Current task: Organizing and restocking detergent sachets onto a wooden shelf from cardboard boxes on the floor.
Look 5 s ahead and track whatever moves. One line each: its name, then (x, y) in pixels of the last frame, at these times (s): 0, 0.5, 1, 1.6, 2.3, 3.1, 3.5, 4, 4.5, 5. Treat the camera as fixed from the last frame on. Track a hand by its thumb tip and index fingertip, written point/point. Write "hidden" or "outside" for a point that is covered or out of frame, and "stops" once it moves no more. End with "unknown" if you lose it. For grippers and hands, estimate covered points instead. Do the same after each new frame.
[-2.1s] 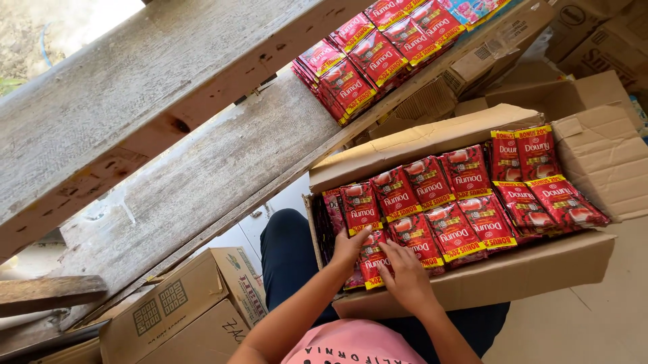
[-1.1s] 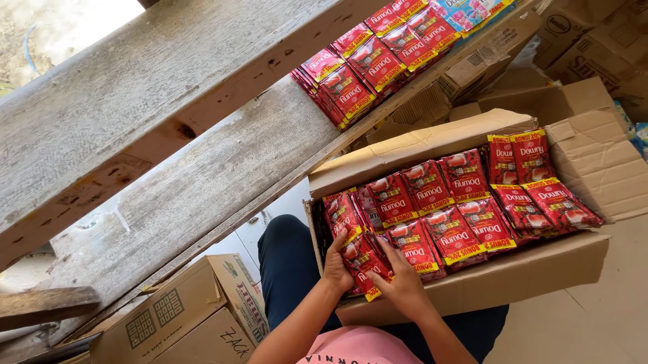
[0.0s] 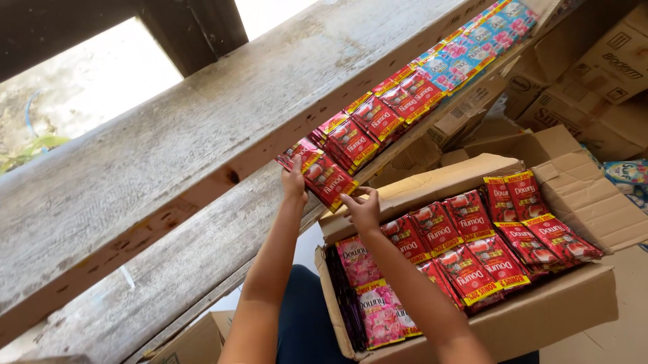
stack of red Downy sachets: (317, 174) (318, 161) (317, 162) (315, 161) stops
stack of red Downy sachets: (417, 257) (417, 257) (417, 257) (417, 257) (417, 257) (413, 277) (417, 276) (414, 274) (415, 291) (327, 228)
left hand: (296, 155)/(300, 153) (301, 148)/(292, 144) (311, 157)/(290, 150) (309, 155)/(283, 150) (333, 206)/(313, 191) (392, 274)/(393, 277) (394, 277)/(394, 275) (387, 280)/(394, 277) (381, 264)/(401, 271) (309, 216)/(312, 211)
right hand: (343, 195)/(356, 190) (334, 180)/(340, 183) (334, 184)/(339, 181) (333, 192)/(341, 174) (412, 231)/(412, 217) (417, 308)/(427, 283) (414, 305)/(429, 280) (405, 304)/(414, 280) (418, 327)/(420, 295) (361, 271)/(366, 246)

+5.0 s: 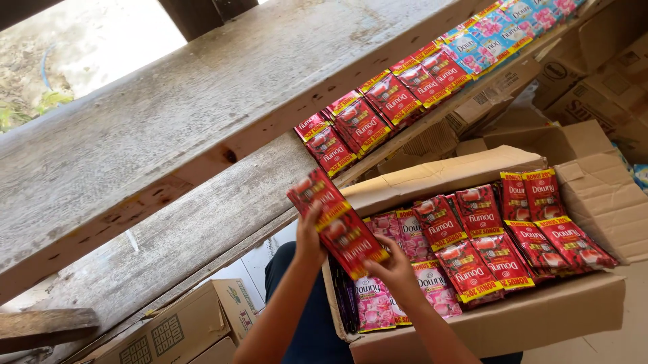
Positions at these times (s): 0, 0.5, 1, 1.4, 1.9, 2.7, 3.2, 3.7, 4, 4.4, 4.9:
stack of red Downy sachets: (336, 222) (300, 163) (306, 161) (307, 161) (302, 161) (304, 158) (308, 156) (303, 155) stops
left hand: (317, 202)/(320, 196) (278, 140)/(275, 136) (292, 138)/(278, 135) (295, 140)/(271, 139) (302, 143)/(278, 133) (300, 141)/(287, 132) (303, 140)/(281, 130) (305, 142)/(281, 129) (318, 160)/(289, 145) (431, 247)/(424, 239) (449, 240)/(447, 244)
right hand: (366, 262)/(372, 236) (314, 181)/(325, 163) (317, 178)/(326, 164) (318, 177)/(327, 164) (318, 185)/(322, 161) (316, 188)/(318, 169) (317, 190)/(317, 168) (320, 190)/(317, 167) (384, 227)/(395, 201) (463, 261)/(489, 244) (472, 274)/(490, 256)

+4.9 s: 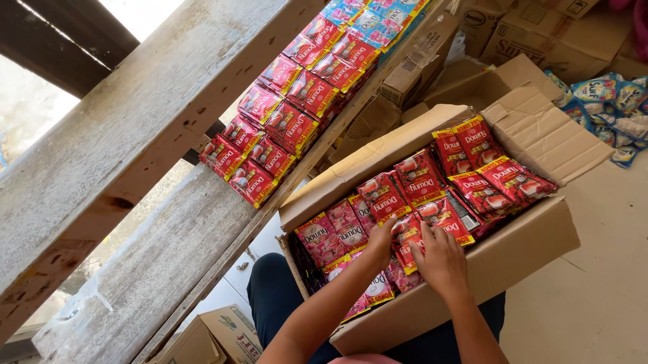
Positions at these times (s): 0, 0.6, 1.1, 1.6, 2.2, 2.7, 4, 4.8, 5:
stack of red Downy sachets: (398, 221) (404, 219) (380, 241) (371, 245) (377, 258) (356, 250) (343, 256) (336, 263) (337, 250)
left hand: (392, 216)/(394, 220) (407, 217)/(404, 213) (380, 239)/(383, 235) (371, 246)/(381, 245) (352, 228)/(377, 231) (324, 234)/(335, 226) (284, 228)/(304, 244) (280, 232)/(307, 225) (276, 239)/(306, 223)
right hand: (411, 244)/(425, 222) (431, 245)/(440, 232) (395, 266)/(409, 244) (377, 278)/(399, 239) (399, 285)/(401, 256) (385, 282)/(392, 258) (379, 277)/(377, 225) (363, 282)/(358, 268) (364, 283)/(361, 266)

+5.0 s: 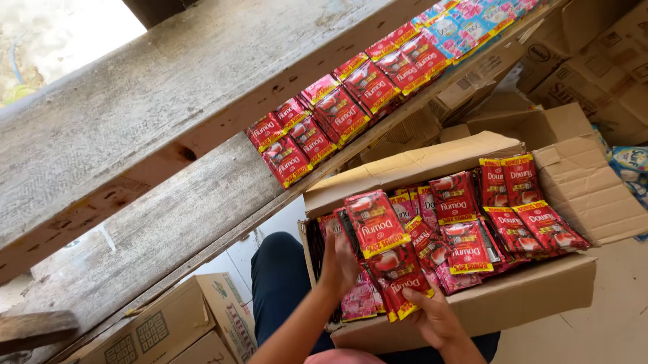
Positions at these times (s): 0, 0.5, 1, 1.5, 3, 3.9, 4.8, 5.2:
stack of red Downy sachets: (389, 254) (375, 262) (386, 243) (310, 194) (317, 135) (313, 140) stops
bunch of pink Downy sachets: (354, 283) (354, 283) (354, 283) (354, 283) (354, 283) (354, 283) (363, 273) (361, 275)
left hand: (332, 230)/(358, 220) (371, 249)/(370, 240) (380, 265)/(365, 238) (310, 181)/(298, 174) (302, 118)/(294, 114) (360, 292)/(359, 288) (350, 238)/(353, 223) (351, 241)/(347, 235)
right hand: (404, 292)/(399, 274) (398, 283)/(402, 255) (402, 260)/(398, 243) (332, 213)/(335, 192) (329, 149)/(348, 135) (411, 263)/(412, 250) (376, 308)/(379, 283) (378, 312)/(383, 286)

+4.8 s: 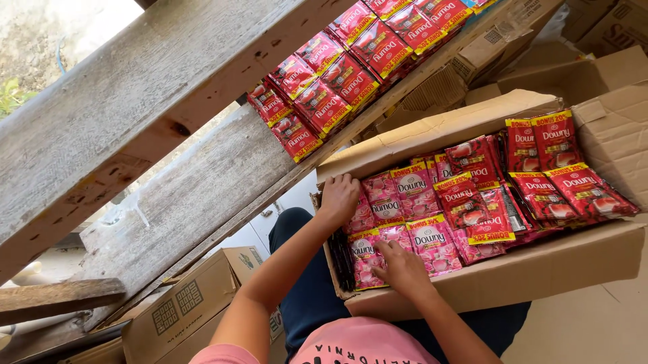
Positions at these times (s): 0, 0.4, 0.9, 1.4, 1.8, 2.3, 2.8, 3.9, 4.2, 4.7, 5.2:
bunch of pink Downy sachets: (361, 235) (363, 238) (361, 246) (351, 254) (337, 259) (317, 284) (302, 248) (280, 283) (290, 271) (313, 234) (269, 221)
left hand: (349, 200)/(352, 184) (353, 204)/(349, 199) (345, 224)/(344, 220) (335, 261)/(340, 252) (308, 269)/(315, 258) (299, 286)/(301, 275) (312, 260)/(311, 241) (276, 295)/(286, 264) (291, 281)/(290, 250) (330, 239)/(319, 217) (284, 221)/(259, 207)
right hand: (373, 269)/(377, 245) (375, 273)/(382, 248) (376, 273)/(385, 245) (372, 271)/(385, 240) (348, 284)/(355, 229) (314, 308)/(321, 256) (310, 278)/(320, 246) (333, 209)/(341, 203) (336, 212)/(343, 206) (343, 198)/(344, 184) (288, 188)/(278, 180)

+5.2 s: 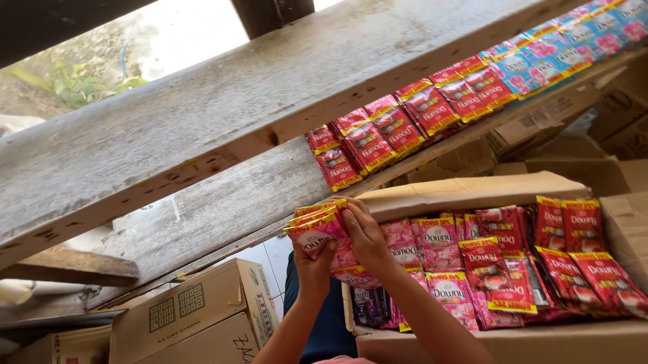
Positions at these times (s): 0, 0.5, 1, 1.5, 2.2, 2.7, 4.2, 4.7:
bunch of pink Downy sachets: (326, 238) (312, 179) (315, 168) (316, 169) (315, 164) (315, 154) stops
pink Downy sachet strip: (407, 266) (407, 266) (407, 266) (407, 266) (407, 266) (407, 266) (428, 281) (431, 277)
left hand: (332, 241)/(309, 222) (283, 145)/(276, 144) (289, 124)/(283, 117) (301, 140)/(298, 129) (302, 150)/(301, 147) (315, 163)/(297, 154) (412, 259)/(418, 250) (421, 253)/(424, 243)
right hand: (350, 210)/(339, 201) (321, 203)/(328, 182) (322, 174)/(333, 157) (318, 183)/(325, 164) (322, 188)/(318, 168) (379, 203)/(382, 186) (436, 225)/(440, 215) (444, 239)/(449, 222)

